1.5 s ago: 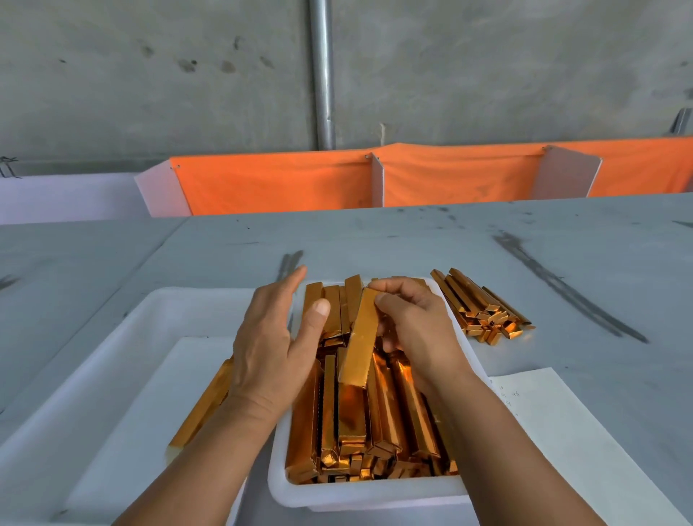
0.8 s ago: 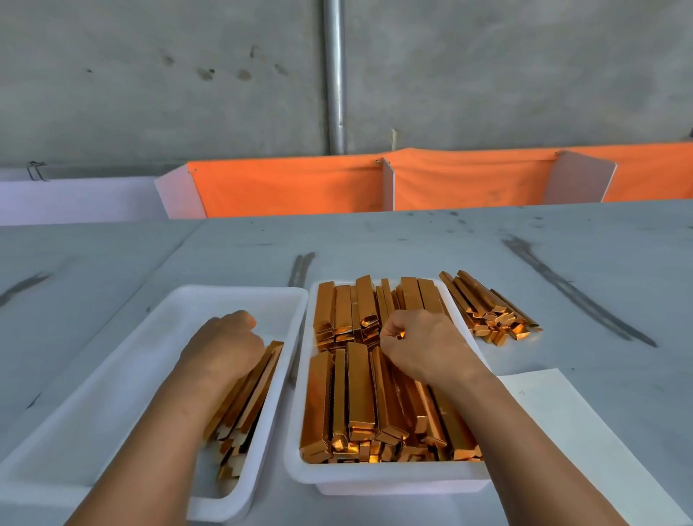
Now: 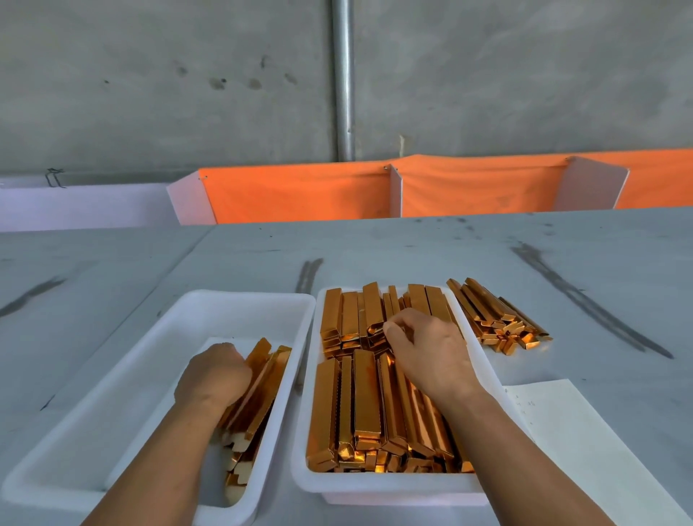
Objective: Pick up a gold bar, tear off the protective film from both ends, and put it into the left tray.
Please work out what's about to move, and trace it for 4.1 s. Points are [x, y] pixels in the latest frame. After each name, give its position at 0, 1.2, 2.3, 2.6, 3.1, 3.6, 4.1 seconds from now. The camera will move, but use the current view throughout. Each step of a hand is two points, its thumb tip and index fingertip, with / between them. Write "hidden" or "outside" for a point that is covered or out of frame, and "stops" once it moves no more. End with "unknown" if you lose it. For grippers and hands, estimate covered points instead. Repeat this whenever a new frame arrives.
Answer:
gold bar: [249, 367] [353, 334] [351, 333] [352, 334] [354, 335] [352, 335] [348, 334]
left hand: [231, 364]/[239, 374] [375, 345]/[361, 319] [371, 340]/[358, 311] [376, 336]/[365, 306] [375, 342]/[365, 310] [375, 342]/[364, 305] [371, 336]/[354, 298]
right hand: [391, 317]/[385, 321] [388, 313]/[379, 310] [381, 323]/[378, 322] [397, 304]/[381, 307] [393, 308]/[383, 305] [389, 309]/[379, 303] [379, 317]/[368, 296]

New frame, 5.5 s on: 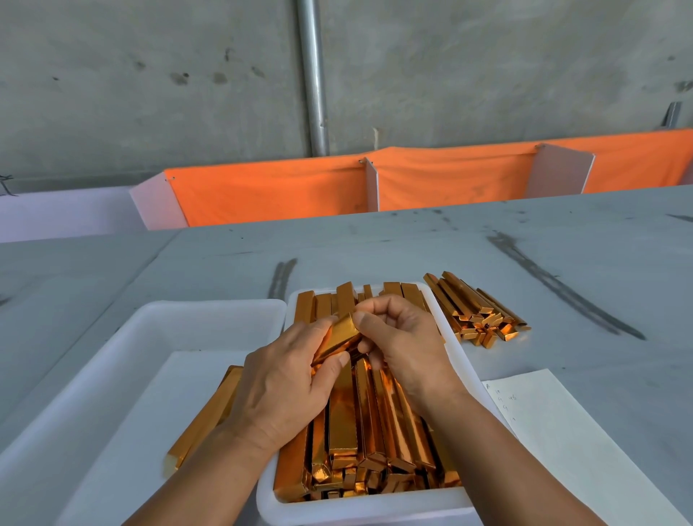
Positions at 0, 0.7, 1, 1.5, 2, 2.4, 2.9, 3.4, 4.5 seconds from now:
gold bar: [323, 348] [325, 350] [326, 349] [322, 347] [317, 344] [318, 343] [321, 347] [318, 344] [325, 326]
left hand: [351, 355]/[339, 315] [352, 355]/[342, 316] [352, 358]/[344, 317] [349, 349]/[335, 315] [343, 346]/[327, 309] [344, 345]/[328, 309] [349, 349]/[333, 312] [346, 343]/[331, 311] [348, 352]/[338, 295]
right hand: [355, 314]/[354, 314] [360, 313]/[358, 318] [359, 315]/[357, 322] [359, 316]/[350, 315] [352, 320]/[344, 304] [353, 315]/[344, 306] [358, 315]/[349, 313] [355, 319]/[344, 305] [375, 305]/[368, 313]

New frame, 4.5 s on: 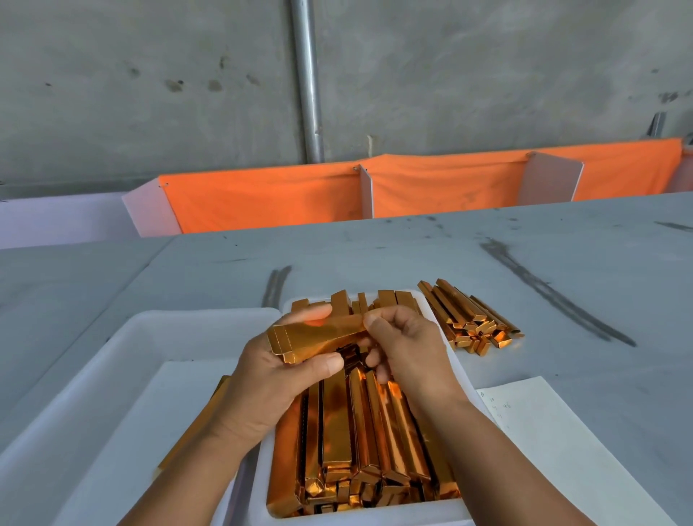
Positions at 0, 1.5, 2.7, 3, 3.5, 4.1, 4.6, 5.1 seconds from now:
gold bar: [319, 336] [319, 359] [313, 351] [313, 352] [321, 359] stops
left hand: [342, 362]/[332, 305] [347, 362]/[320, 356] [338, 358]/[310, 358] [339, 356]/[307, 359] [347, 368]/[319, 359] [350, 372]/[324, 359] [351, 372]/[323, 360] [347, 366]/[323, 354]
right hand: [369, 314]/[362, 322] [354, 342]/[342, 354] [336, 334]/[322, 322] [348, 327]/[327, 305] [352, 315]/[339, 327] [345, 330]/[345, 332] [345, 328]/[345, 331] [344, 331]/[337, 330]

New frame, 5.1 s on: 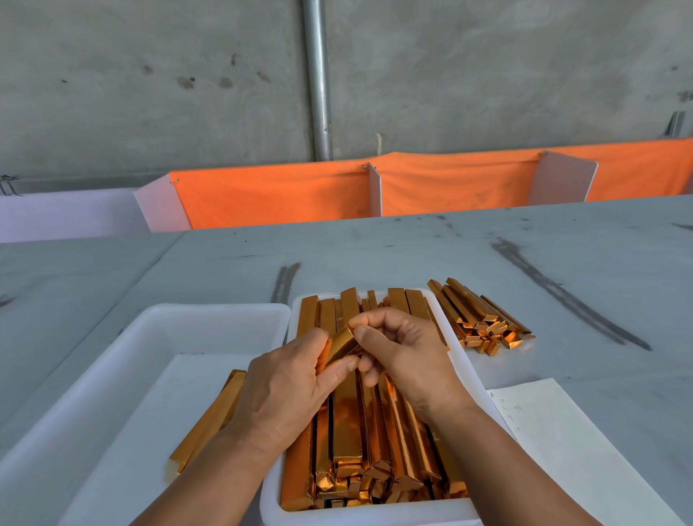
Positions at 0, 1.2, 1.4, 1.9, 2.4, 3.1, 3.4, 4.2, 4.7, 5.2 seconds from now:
gold bar: [332, 355] [329, 351] [330, 356] [334, 354] [322, 333] [313, 327] [315, 328] [314, 322] [317, 326] [328, 321]
left hand: [358, 362]/[334, 351] [355, 358]/[332, 344] [360, 362]/[335, 346] [361, 357]/[355, 312] [337, 333]/[326, 307] [333, 334]/[315, 302] [336, 334]/[318, 306] [333, 328]/[320, 288] [338, 329]/[330, 293] [328, 330]/[323, 309]
right hand: [355, 328]/[348, 326] [345, 335]/[344, 328] [347, 330]/[348, 324] [352, 323]/[351, 327] [351, 315]/[345, 310] [315, 326]/[321, 301] [317, 324]/[321, 302] [330, 319]/[330, 302] [332, 317]/[319, 295] [374, 292]/[357, 280]

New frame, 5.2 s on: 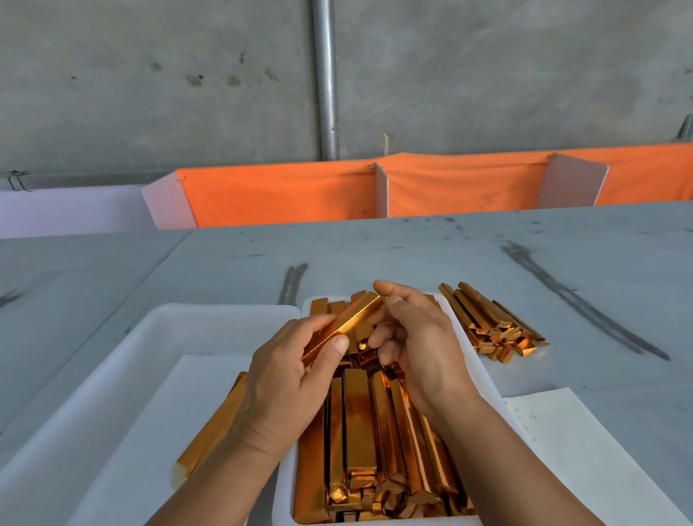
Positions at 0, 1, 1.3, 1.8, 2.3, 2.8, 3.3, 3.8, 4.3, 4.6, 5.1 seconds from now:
gold bar: [342, 326] [350, 334] [352, 330] [366, 335] [419, 430] [424, 443] stops
gold bar: hidden hidden hidden hidden hidden [219, 432] [224, 416] [225, 354] [315, 372] [311, 373] [330, 328]
left hand: [342, 336]/[337, 313] [365, 357]/[345, 310] [356, 345]/[351, 324] [329, 334]/[332, 307] [255, 294]/[257, 278] [233, 358]/[217, 339] [231, 405]/[219, 396] [222, 323]/[237, 331] [340, 327]/[353, 343] [343, 326]/[360, 347] [340, 326]/[348, 321]
right hand: [390, 297]/[372, 285] [379, 302]/[376, 297] [382, 298]/[374, 296] [382, 300]/[375, 291] [410, 345]/[400, 356] [429, 373]/[417, 367] [420, 353]/[412, 350] [384, 325]/[375, 328] [351, 311]/[337, 306] [350, 306]/[343, 315] [345, 314]/[344, 304]

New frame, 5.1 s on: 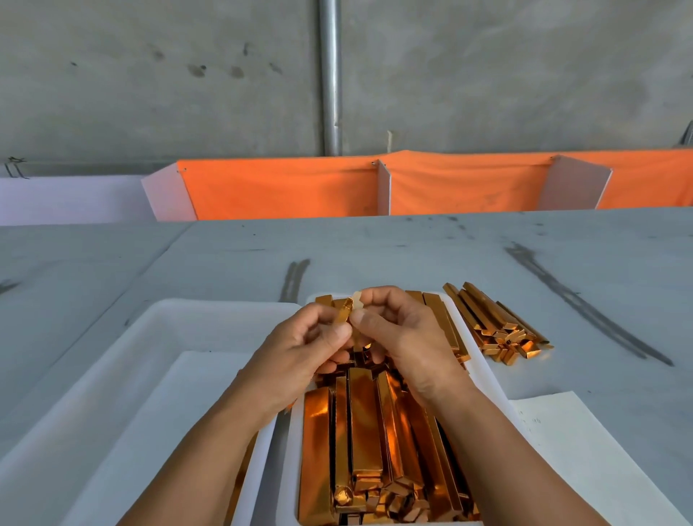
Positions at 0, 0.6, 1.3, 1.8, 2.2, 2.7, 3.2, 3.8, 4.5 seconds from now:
gold bar: [337, 328] [341, 336] [338, 336] [332, 333] [339, 336] [342, 339] [339, 337] [338, 335] [347, 340]
left hand: [347, 326]/[355, 321] [365, 340]/[349, 315] [361, 344]/[341, 316] [355, 342]/[331, 312] [363, 348]/[340, 319] [365, 353]/[342, 324] [363, 348]/[343, 318] [364, 347]/[345, 331] [368, 356]/[349, 332]
right hand: [351, 313]/[350, 303] [379, 295]/[374, 317] [384, 293]/[374, 307] [362, 310]/[351, 304] [380, 303]/[364, 304] [370, 305]/[363, 295] [376, 312]/[358, 303] [395, 293]/[378, 285] [367, 307]/[369, 311]

